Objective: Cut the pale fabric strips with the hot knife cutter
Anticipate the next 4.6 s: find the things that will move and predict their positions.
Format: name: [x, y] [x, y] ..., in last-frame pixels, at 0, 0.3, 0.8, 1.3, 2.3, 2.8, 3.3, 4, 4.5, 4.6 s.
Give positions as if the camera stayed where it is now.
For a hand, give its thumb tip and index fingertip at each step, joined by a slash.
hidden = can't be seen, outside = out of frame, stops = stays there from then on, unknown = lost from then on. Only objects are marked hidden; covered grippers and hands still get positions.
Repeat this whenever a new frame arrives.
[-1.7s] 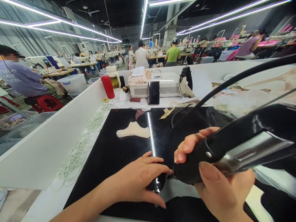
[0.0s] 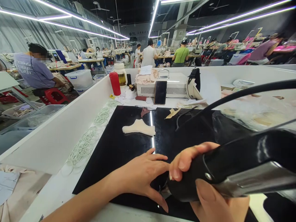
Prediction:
black hot knife cutter: [236, 170] [263, 157] [274, 146] [260, 144] [262, 178] [273, 172] [273, 167] [277, 161] [272, 171] [271, 168]
sheer pale fabric piece: [165, 192] [177, 185] [169, 173] [170, 177] [170, 178] [175, 173] [179, 179] stops
left hand: [172, 213]/[183, 168] [162, 191]/[164, 186] [159, 163]/[163, 157] [181, 209]/[175, 167] [180, 208]/[175, 165] [167, 175]/[172, 168] [172, 189]/[178, 184] [174, 192]/[182, 187] [174, 200]/[182, 189] [175, 205]/[183, 190]
right hand: [195, 170]/[198, 153] [230, 156]/[234, 137] [226, 149]/[235, 134] [210, 146]/[220, 133] [242, 183]/[241, 155] [243, 170]/[250, 150] [237, 173]/[244, 149] [237, 164]/[245, 147] [229, 169]/[234, 150] [227, 171]/[234, 151]

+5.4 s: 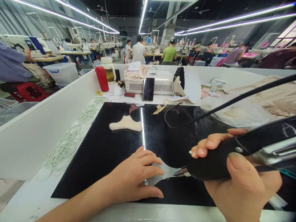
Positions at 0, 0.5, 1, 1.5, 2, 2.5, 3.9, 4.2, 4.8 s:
black hot knife cutter: [245, 151] [251, 150] [269, 152] [279, 152] [256, 138] [262, 124] stops
sheer pale fabric piece: [166, 172] [165, 169] [167, 170] [168, 170] [162, 168] [156, 168] [126, 123] [133, 123] hidden
left hand: [164, 201]/[165, 177] [165, 202]/[169, 180] [161, 198]/[169, 180] [159, 196]/[166, 180] [150, 164]/[155, 155] [155, 157]/[151, 159] [124, 121]/[123, 120] [133, 132]/[132, 133] [197, 189]/[199, 189]
right hand: [225, 149]/[232, 134] [213, 151]/[222, 138] [234, 152]/[241, 138] [231, 151]/[239, 139] [215, 142]/[226, 128] [168, 163]/[162, 155] [129, 137]/[127, 137] [173, 190]/[172, 193] [221, 188]/[212, 186]

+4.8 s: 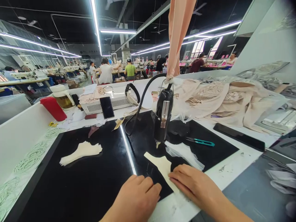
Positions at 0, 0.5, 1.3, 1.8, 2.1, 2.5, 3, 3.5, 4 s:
sheer pale fabric piece: [183, 152] [183, 152] [175, 150] [147, 194] [129, 197] [118, 197] [124, 211] [110, 202] [123, 184]
left hand: [155, 191]/[157, 189] [162, 189]/[164, 178] [161, 190]/[163, 179] [146, 183]/[143, 184] [125, 183]/[121, 188] [114, 184]/[109, 188] [119, 192]/[115, 198] [112, 182]/[114, 189] [110, 192]/[118, 183]
right hand: [171, 179]/[168, 181] [172, 175]/[169, 183] [189, 131]/[181, 137] [151, 175]/[147, 175] [143, 181]/[141, 174] [134, 187]/[131, 181] [132, 182]/[127, 179] [129, 189]/[124, 195] [149, 186]/[144, 189]

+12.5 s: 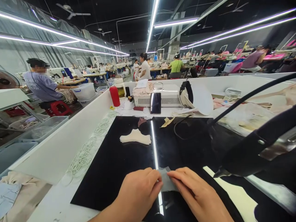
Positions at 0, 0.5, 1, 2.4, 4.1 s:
black hot knife cutter: [261, 143] [261, 143] [261, 143] [261, 143] [242, 137]
sheer pale fabric piece: [166, 180] [164, 181] [164, 181] [165, 181] [177, 193]
left hand: [157, 181]/[158, 186] [158, 180]/[157, 186] [157, 180]/[157, 186] [161, 186]/[165, 184] [172, 198]/[169, 191]
right hand: [176, 180]/[168, 180] [173, 182]/[165, 177] [172, 182]/[166, 177] [174, 182]/[166, 176] [233, 147]/[233, 131]

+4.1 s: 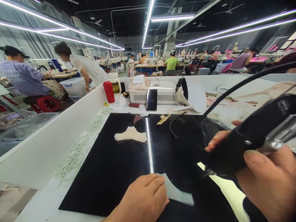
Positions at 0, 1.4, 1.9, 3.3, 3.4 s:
black hot knife cutter: [254, 136] [209, 141] [205, 140] [287, 167] [280, 167]
left hand: [170, 197]/[167, 189] [175, 199]/[168, 191] [173, 198]/[168, 191] [172, 203]/[172, 189] [172, 202]/[172, 189]
right hand: [235, 144]/[234, 128] [184, 146]/[190, 134] [182, 145]/[187, 134] [247, 173]/[243, 149] [245, 171]/[242, 150]

